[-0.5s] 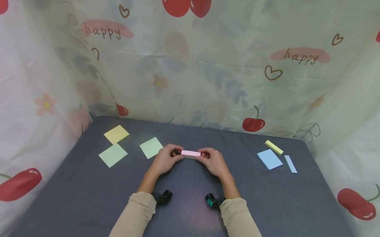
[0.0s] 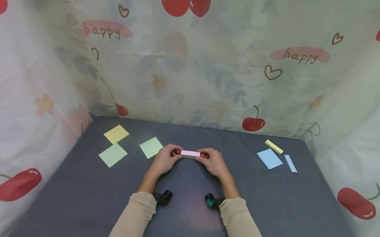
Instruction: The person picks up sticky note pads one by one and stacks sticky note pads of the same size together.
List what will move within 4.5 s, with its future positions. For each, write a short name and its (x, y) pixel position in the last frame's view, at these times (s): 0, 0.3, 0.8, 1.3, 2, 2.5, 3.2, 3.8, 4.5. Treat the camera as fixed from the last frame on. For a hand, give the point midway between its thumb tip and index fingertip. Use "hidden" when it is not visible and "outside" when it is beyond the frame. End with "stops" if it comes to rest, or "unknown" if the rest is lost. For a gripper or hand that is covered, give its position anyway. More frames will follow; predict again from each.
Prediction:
right hand: (197, 155) (197, 154) (197, 154) (201, 149) (209, 142) (224, 138) (252, 139) (273, 148) (286, 156)

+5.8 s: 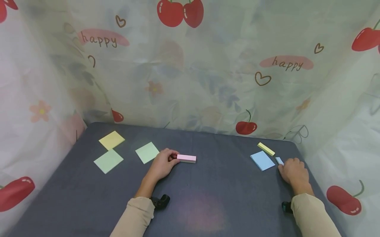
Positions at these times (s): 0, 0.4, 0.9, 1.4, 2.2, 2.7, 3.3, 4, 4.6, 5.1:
narrow blue sticky note pad: (282, 165) (282, 163) (268, 154) (250, 150) (227, 151) (217, 154) (207, 153) (197, 154) (195, 154) (192, 156)
right hand: (283, 164) (280, 163) (265, 155) (249, 151) (226, 151) (216, 154) (207, 153) (197, 153) (194, 154) (192, 156)

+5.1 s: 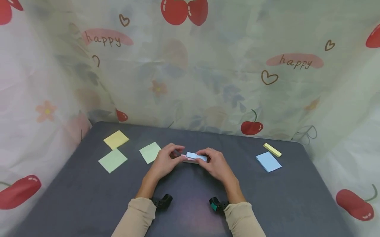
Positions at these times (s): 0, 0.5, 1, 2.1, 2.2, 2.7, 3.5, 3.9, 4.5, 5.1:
left hand: (186, 152) (188, 153) (186, 152) (186, 148) (187, 148) (190, 150) (193, 157) (189, 151) stops
right hand: (196, 156) (196, 155) (201, 149) (195, 154) (194, 154) (195, 151) (201, 146) (202, 150) (196, 156) (200, 150)

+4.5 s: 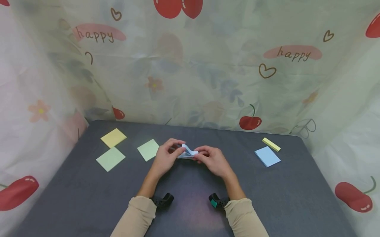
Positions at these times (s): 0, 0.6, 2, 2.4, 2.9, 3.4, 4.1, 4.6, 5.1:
left hand: (185, 145) (185, 147) (183, 151) stops
right hand: (194, 153) (198, 146) (195, 154) (196, 154) (195, 154) (195, 155) (199, 151) (206, 144) (221, 139)

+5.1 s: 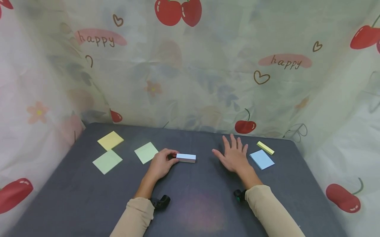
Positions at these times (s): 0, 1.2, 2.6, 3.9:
narrow yellow sticky note pad: (265, 148) (265, 148) (266, 148) (251, 142)
right hand: (218, 142) (256, 143) (267, 148) (255, 142)

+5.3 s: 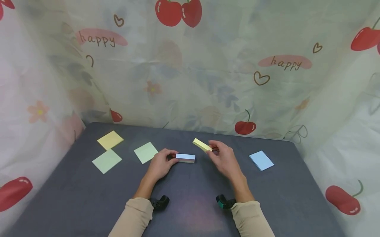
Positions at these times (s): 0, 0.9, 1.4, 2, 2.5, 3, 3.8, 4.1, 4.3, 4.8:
narrow yellow sticky note pad: (202, 145) (189, 149) (190, 152) (189, 152) (186, 152) stops
left hand: (179, 155) (179, 155) (179, 155) (180, 149) stops
right hand: (207, 147) (195, 150) (195, 152) (195, 152) (192, 152) (194, 150) (195, 146) (196, 146) (194, 148) (189, 152)

